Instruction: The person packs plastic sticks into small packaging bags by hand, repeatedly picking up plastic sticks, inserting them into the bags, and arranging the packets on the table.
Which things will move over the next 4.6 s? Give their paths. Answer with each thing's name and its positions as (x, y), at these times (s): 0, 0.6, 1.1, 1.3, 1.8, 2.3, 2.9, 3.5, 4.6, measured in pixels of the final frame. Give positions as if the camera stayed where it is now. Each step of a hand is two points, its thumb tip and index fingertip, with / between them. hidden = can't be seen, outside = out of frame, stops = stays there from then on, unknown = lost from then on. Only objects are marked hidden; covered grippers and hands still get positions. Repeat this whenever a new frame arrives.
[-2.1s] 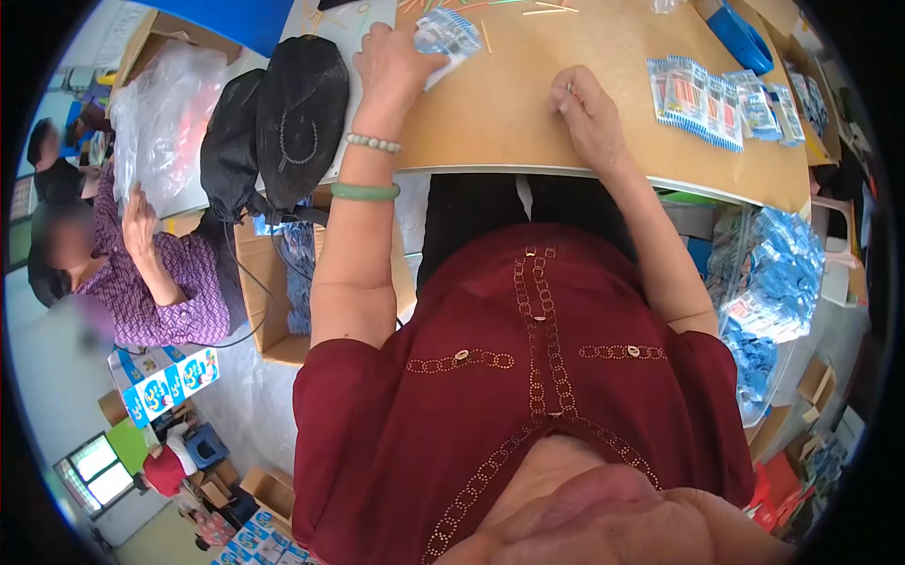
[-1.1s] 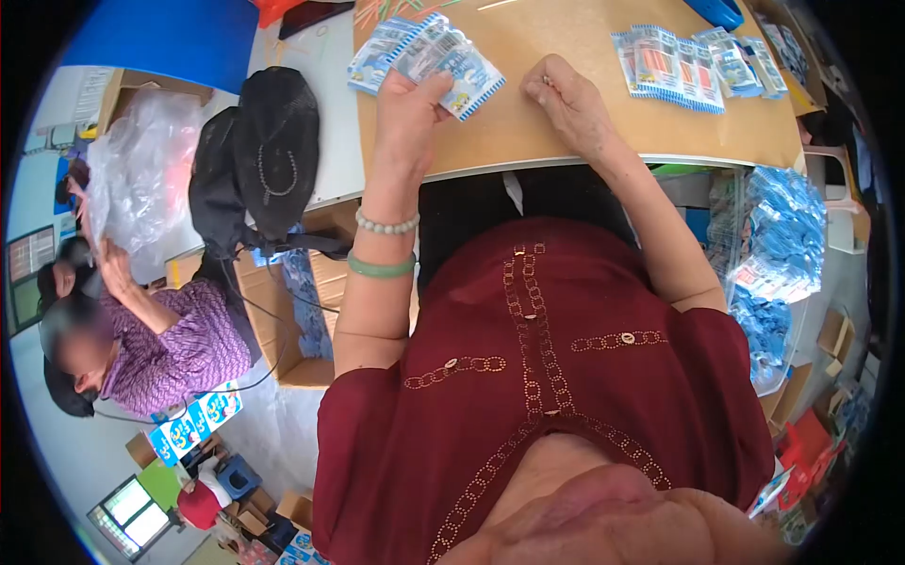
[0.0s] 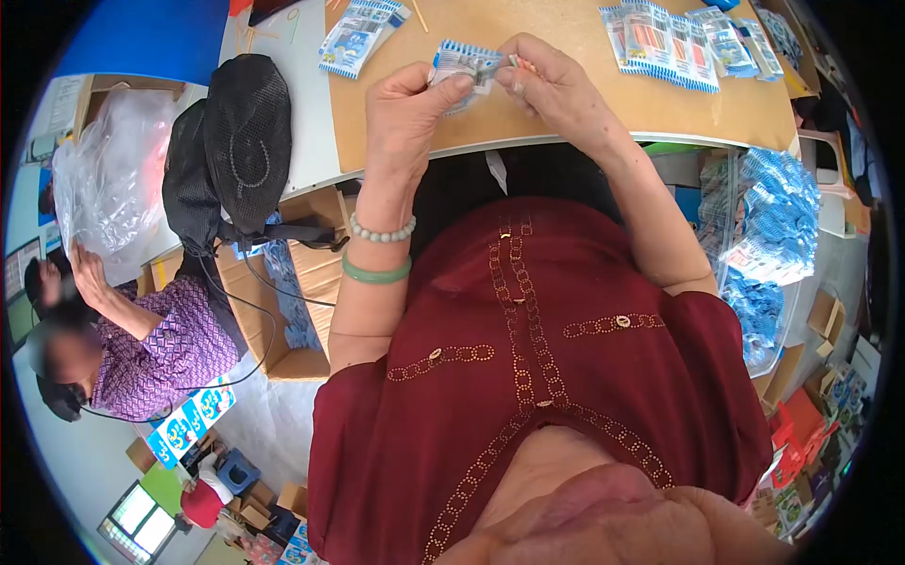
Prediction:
blue-and-white packaging bag: (465, 71) (457, 77) (472, 82) (487, 86) (515, 105) (522, 113) (525, 101) (522, 79) (514, 58)
bunch of colored plastic sticks: (522, 64) (534, 63) (573, 44) (537, 25) (538, 40) (535, 49) (540, 65) hidden hidden
left hand: (463, 75)/(468, 76) (465, 95)/(451, 102) (481, 102)/(464, 107) (493, 100)/(478, 106) (530, 109)/(518, 113) (534, 115)/(520, 121) (527, 108)/(519, 111) (497, 96)/(499, 97) (522, 35)/(531, 31)
right hand: (498, 70)/(502, 73) (510, 66)/(514, 69) (576, 8)/(559, 21) outside outside/(549, 1) (558, 5)/(549, 12) (569, 36)/(539, 35) (502, 46)/(472, 30) (533, 66)/(523, 55)

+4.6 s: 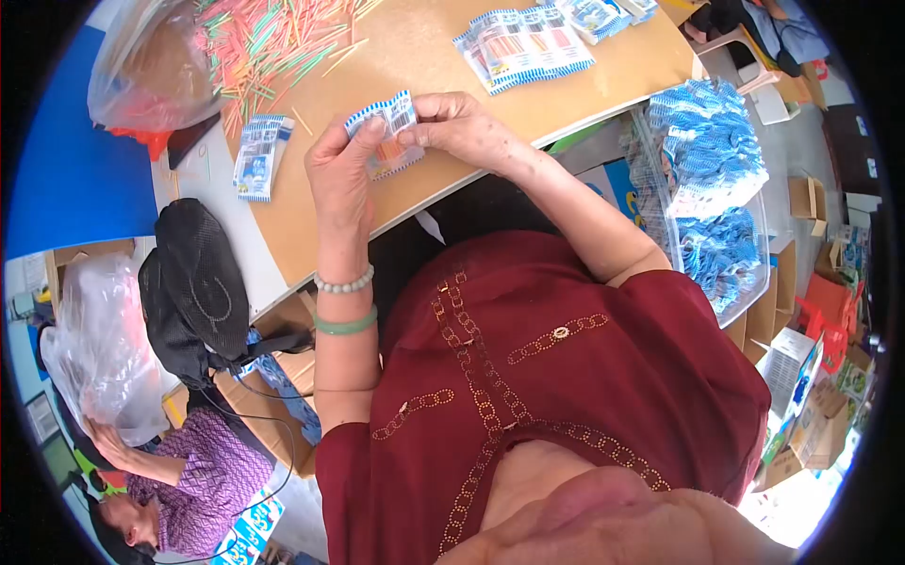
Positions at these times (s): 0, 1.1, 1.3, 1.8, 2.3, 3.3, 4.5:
blue-and-white packaging bag: (386, 134) (546, 36) stops
blue-and-white packaging bag: (259, 157) (259, 157) (259, 157) (256, 146) (244, 154) (294, 154) (330, 159)
bunch of colored plastic sticks: hidden hidden hidden hidden outside (352, 106) (367, 101)
left hand: (375, 120)/(383, 110) (255, 169)/(232, 167) (258, 170)/(234, 170) (252, 167)/(227, 161) (240, 164)/(229, 156) (282, 152)/(274, 133) (329, 158)/(326, 175)
right hand: (400, 138)/(389, 131) (352, 74)/(334, 55) (296, 58)/(286, 44) (282, 46)/(274, 36) (292, 2)/(290, 4) (343, 125)/(326, 111) (351, 91)/(348, 94)

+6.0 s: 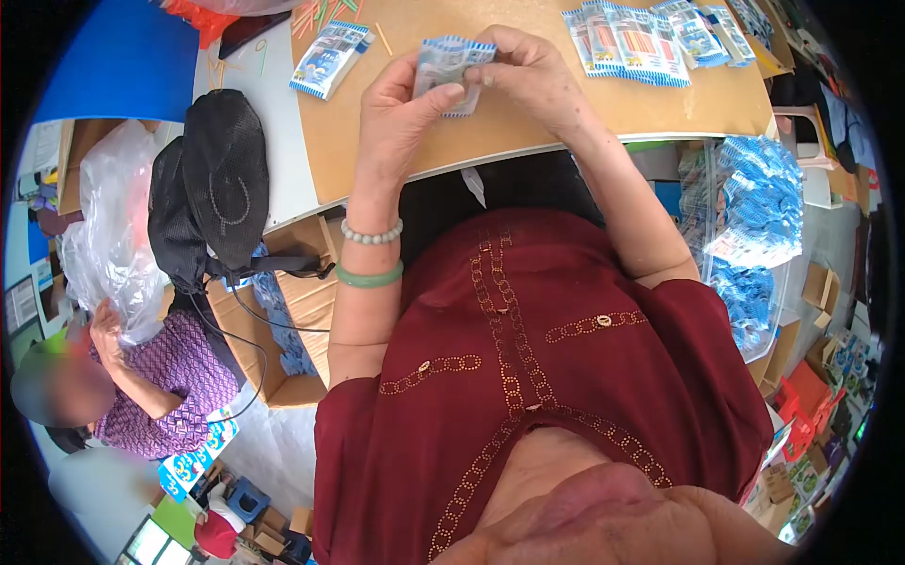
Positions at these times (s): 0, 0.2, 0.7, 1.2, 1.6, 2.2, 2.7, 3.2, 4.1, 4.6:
blue-and-white packaging bag: (451, 75) (431, 69) (513, 67) (646, 45) stops
blue-and-white packaging bag: (328, 59) (328, 59) (328, 59) (328, 59) (322, 47) (332, 40) outside (365, 10) (398, 51) (403, 53)
bunch of colored plastic sticks: hidden hidden hidden hidden hidden outside outside (463, 12) (482, 3) (477, 8)
left hand: (445, 80)/(445, 59) (452, 78)/(448, 59) (478, 58)/(477, 57) (318, 67)/(292, 61) (303, 60)/(282, 60) (329, 45)/(326, 38) outside (370, 3)/(373, 4) (395, 44)/(390, 33) (407, 48)/(408, 26)
right hand: (470, 81)/(458, 60) (477, 80)/(464, 61) (523, 74)/(516, 61) outside outside outside (431, 7)/outside (442, 15)/(423, 0) (467, 3)/outside (461, 1)/outside

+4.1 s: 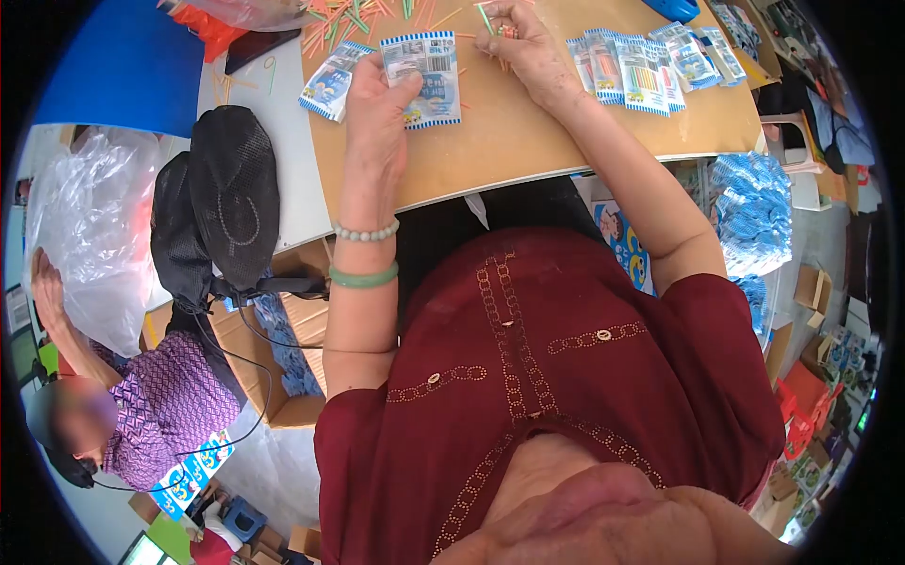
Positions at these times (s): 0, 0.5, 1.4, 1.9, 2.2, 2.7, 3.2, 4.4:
blue-and-white packaging bag: (421, 79) (426, 81) (418, 97) (431, 101) (454, 104) (453, 106) (444, 101) (478, 128)
bunch of colored plastic sticks: (496, 34) (492, 38) (514, 57) (518, 75) (479, 75) (535, 66) hidden (496, 72)
left hand: (416, 71)/(411, 59) (427, 76)/(429, 54) (401, 93)/(407, 95) (421, 91)/(433, 84) (441, 98)/(452, 101) (440, 104)/(436, 113) (441, 111)/(450, 96) (481, 129)/(462, 142)
right hand: (483, 33)/(484, 24) (477, 31)/(482, 30) (505, 52)/(505, 52) (504, 68)/(507, 69) (471, 81)/(475, 75) (517, 57)/(520, 59) (480, 87)/(470, 83) (513, 43)/(502, 47)

